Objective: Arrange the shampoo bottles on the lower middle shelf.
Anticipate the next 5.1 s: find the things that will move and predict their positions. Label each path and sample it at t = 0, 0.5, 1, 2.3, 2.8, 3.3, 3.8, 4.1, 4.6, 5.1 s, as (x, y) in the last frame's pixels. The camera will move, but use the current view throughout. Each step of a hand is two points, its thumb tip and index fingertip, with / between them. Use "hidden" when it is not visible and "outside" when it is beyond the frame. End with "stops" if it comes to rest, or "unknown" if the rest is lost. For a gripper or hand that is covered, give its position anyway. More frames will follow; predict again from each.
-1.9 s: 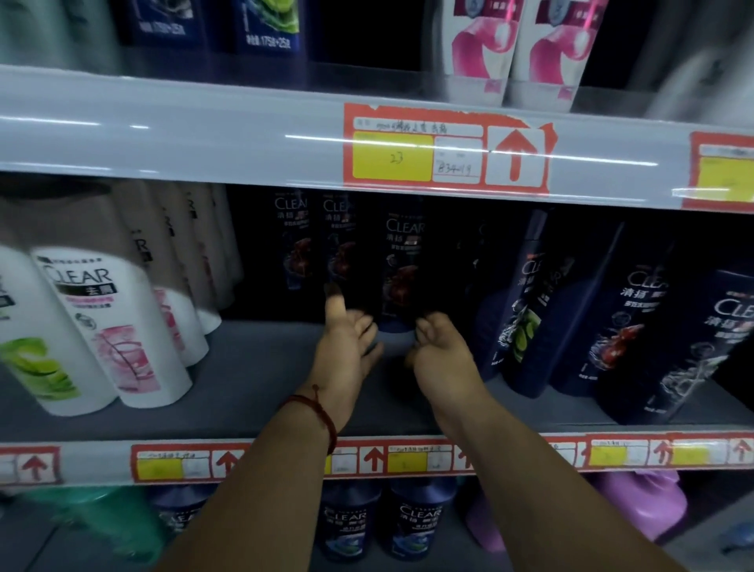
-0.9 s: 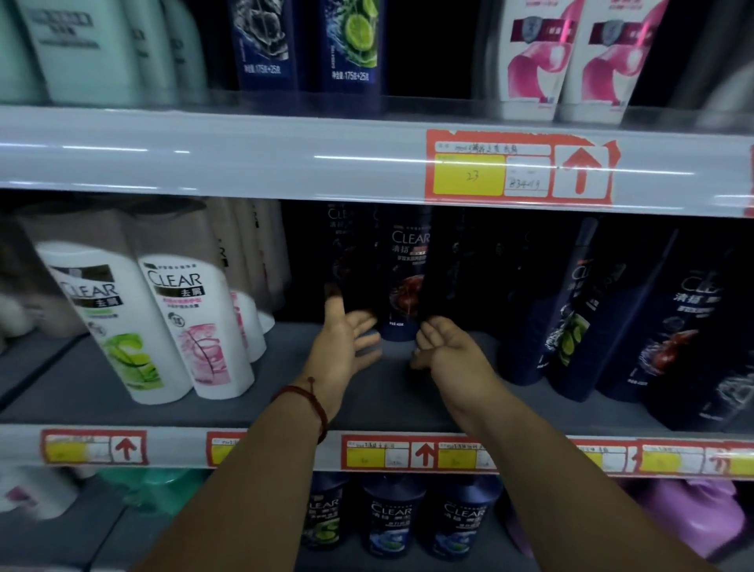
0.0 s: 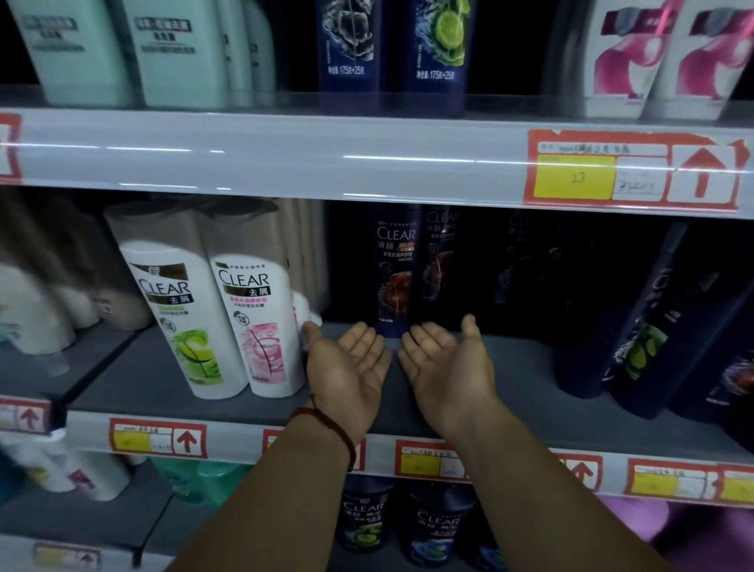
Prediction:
navy CLEAR shampoo bottle with red graphic: (733, 354) (733, 354) (733, 354) (733, 354) (733, 354) (733, 354) (733, 354) (733, 354) outside outside
left hand: (316, 316)/(369, 328) (326, 308)/(368, 321) (329, 306)/(368, 319) (604, 415)/(554, 348) outside/(722, 374) (742, 411)/(698, 371) (747, 413)/(700, 369) (734, 408)/(702, 368) (734, 415)/(711, 370) (739, 426)/(718, 380)
right hand: (465, 309)/(420, 322) (444, 307)/(424, 317) (440, 307)/(423, 317) (644, 411)/(654, 351) outside outside outside outside outside outside

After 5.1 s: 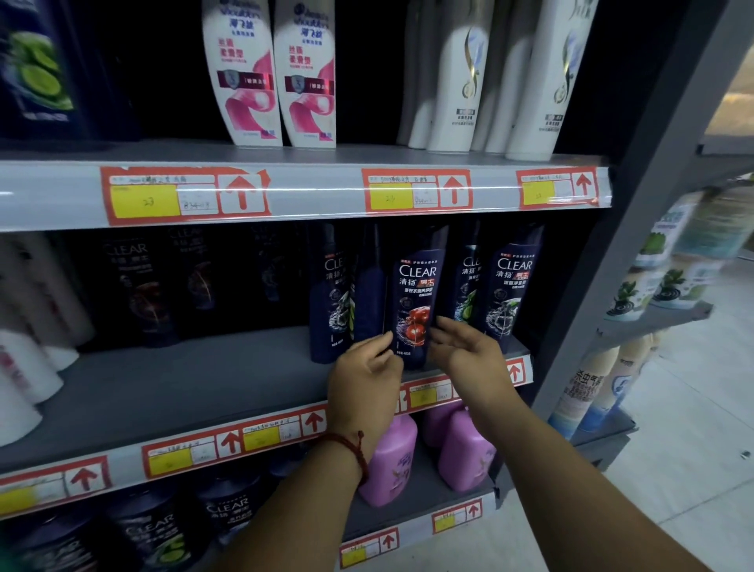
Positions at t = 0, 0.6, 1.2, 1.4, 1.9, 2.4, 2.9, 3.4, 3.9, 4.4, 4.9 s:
navy CLEAR shampoo bottle with red graphic: (416, 297) (414, 299) (299, 312) (251, 303) (213, 292) (200, 283) stops
navy CLEAR shampoo bottle with red graphic: hidden hidden (401, 278) (401, 278) (401, 278) (401, 278) (401, 278) (401, 278) (401, 278) (405, 279) (358, 311)
left hand: (393, 355)/(388, 326) (386, 351)/(383, 322) (258, 333)/(278, 344) (205, 323)/(233, 333) (150, 326)/(196, 341) (126, 319)/(187, 333) (189, 336)/(189, 325) (306, 369)/(290, 332) (392, 338)/(382, 307) (399, 344)/(379, 304) (343, 369)/(332, 340)
right hand: (435, 356)/(436, 321) (433, 348)/(420, 327) (331, 340)/(310, 347) (269, 323)/(263, 345) (255, 307)/(244, 325) (233, 306)/(233, 319) (220, 329)/(223, 329) (342, 356)/(352, 329) (422, 301)/(410, 307) (430, 284)/(407, 295) (374, 320)/(375, 347)

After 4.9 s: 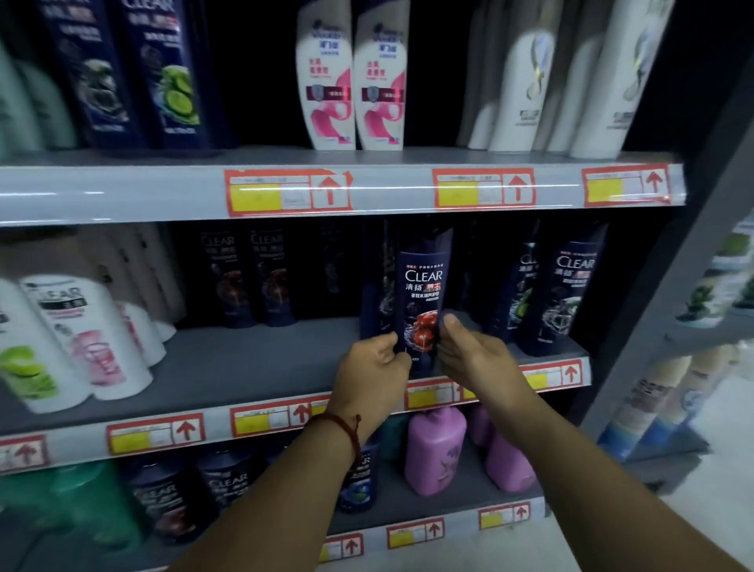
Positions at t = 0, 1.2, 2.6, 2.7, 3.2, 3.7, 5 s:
navy CLEAR shampoo bottle with red graphic: (422, 302) (225, 284) stops
navy CLEAR shampoo bottle with silver graphic: (379, 283) (379, 283) (377, 275) (364, 274) (332, 282) (336, 275) (342, 268)
navy CLEAR shampoo bottle with lime graphic: (421, 281) (421, 281) (427, 273) (440, 273) (461, 279) stops
left hand: (406, 354)/(394, 329) (216, 345)/(212, 314) (389, 320)/(370, 307) (376, 320)/(359, 309) (343, 326)/(322, 309) (329, 329)/(316, 314) (361, 317)/(364, 298)
right hand: (439, 309)/(435, 337) (244, 329)/(255, 306) (409, 308)/(428, 302) (421, 309)/(441, 302) (453, 315)/(472, 304) (355, 301)/(354, 318) (404, 301)/(397, 299)

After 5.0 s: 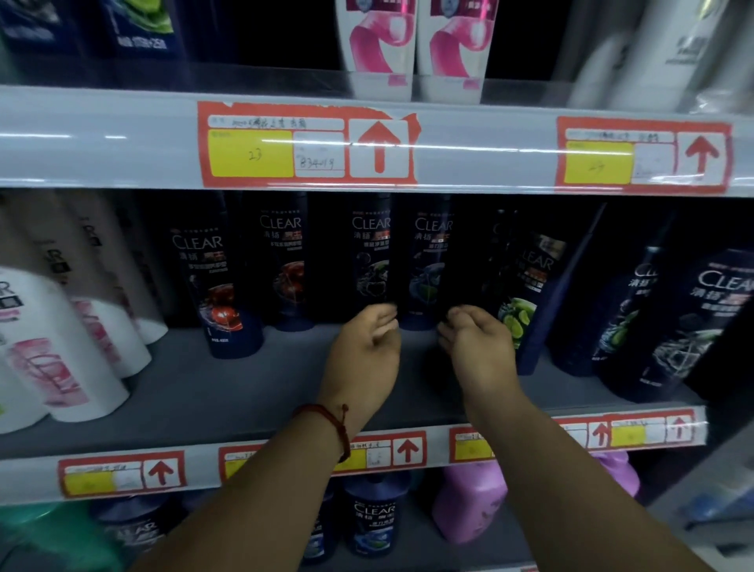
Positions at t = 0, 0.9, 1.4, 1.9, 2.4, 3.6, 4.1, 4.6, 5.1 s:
navy CLEAR shampoo bottle with silver graphic: (697, 318) (697, 318) (697, 318) (697, 318) (697, 318) (555, 315) (445, 292) (435, 273) (426, 270)
navy CLEAR shampoo bottle with blue splash graphic: (428, 262) (437, 275) (406, 287) (283, 295) stops
left hand: (391, 330)/(396, 304) (422, 356)/(404, 307) (395, 355)/(380, 307) (264, 376)/(277, 350) (452, 390)/(469, 369) (510, 381)/(514, 347) (411, 384)/(419, 351) (425, 359)/(404, 322) (420, 342)/(399, 313)
right hand: (448, 312)/(439, 308) (469, 297)/(446, 313) (449, 311)/(424, 323) (316, 331)/(305, 348) (546, 376)/(540, 362) (568, 403)/(559, 353) (452, 370)/(437, 360) (438, 349)/(442, 325) (435, 329)/(442, 311)

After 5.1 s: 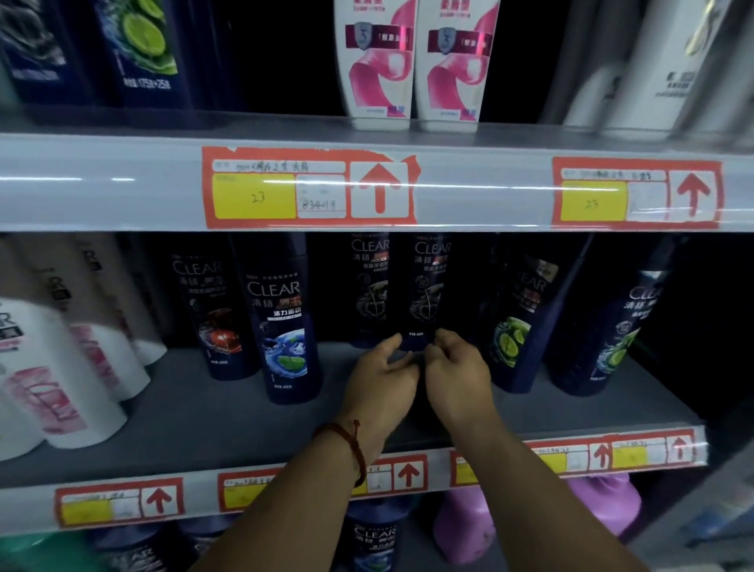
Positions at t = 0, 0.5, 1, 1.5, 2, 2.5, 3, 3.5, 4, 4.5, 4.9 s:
navy CLEAR shampoo bottle with lime graphic: (527, 314) (527, 314) (527, 314) (527, 314) (529, 309) (484, 310) (516, 300) (521, 295) (530, 300) (530, 300) hidden
navy CLEAR shampoo bottle with lime graphic: (617, 318) (617, 318) (617, 318) (617, 318) (617, 318) (617, 318) (617, 318) (617, 318) (617, 314) (574, 316) (550, 315)
left hand: (421, 361)/(399, 331) (411, 365)/(400, 332) (398, 380)/(392, 333) (483, 404)/(452, 356) (507, 370)/(495, 321) (476, 370)/(458, 346) (491, 385)/(473, 346) (488, 392)/(479, 342) (504, 391)/(487, 346) (511, 383)/(513, 344) (542, 380)/(509, 344)
right hand: (435, 348)/(442, 329) (429, 336)/(422, 339) (433, 366)/(441, 328) (533, 415)/(545, 372) (543, 381)/(533, 349) (515, 384)/(503, 345) (522, 382)/(524, 343) (527, 391)/(525, 340) (616, 360)/(630, 331) (571, 358)/(589, 335) (548, 359)/(571, 342)

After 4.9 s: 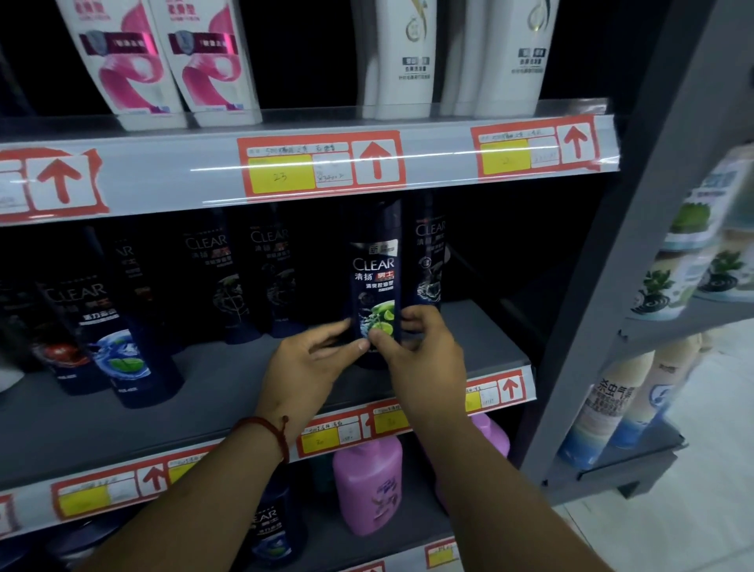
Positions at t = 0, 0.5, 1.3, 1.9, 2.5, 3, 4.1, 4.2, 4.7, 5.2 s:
navy CLEAR shampoo bottle with blue splash graphic: (106, 323) (106, 323) (106, 323) (106, 323) (106, 323) (106, 323) (362, 309) (378, 313) (429, 301) (442, 284)
navy CLEAR shampoo bottle with silver graphic: (429, 254) (424, 261) (414, 264) (417, 268) (417, 268) (417, 268) (417, 268) (417, 268) hidden hidden
left hand: (370, 346)/(353, 319) (370, 352)/(357, 327) (370, 355)/(359, 329) (367, 357)/(358, 336) (258, 396)/(239, 358) (102, 390)/(70, 357) (317, 407)/(327, 354) (332, 402)/(342, 350) (399, 388)/(398, 340) (390, 335)/(348, 303)
right hand: (372, 326)/(399, 308) (422, 318)/(440, 287) (431, 319)/(432, 296) (402, 329)/(398, 312) (304, 365)/(320, 324) (117, 379)/(166, 327) (375, 354)/(385, 321) (386, 349)/(399, 329) (403, 353)/(428, 318) (424, 327)/(444, 307)

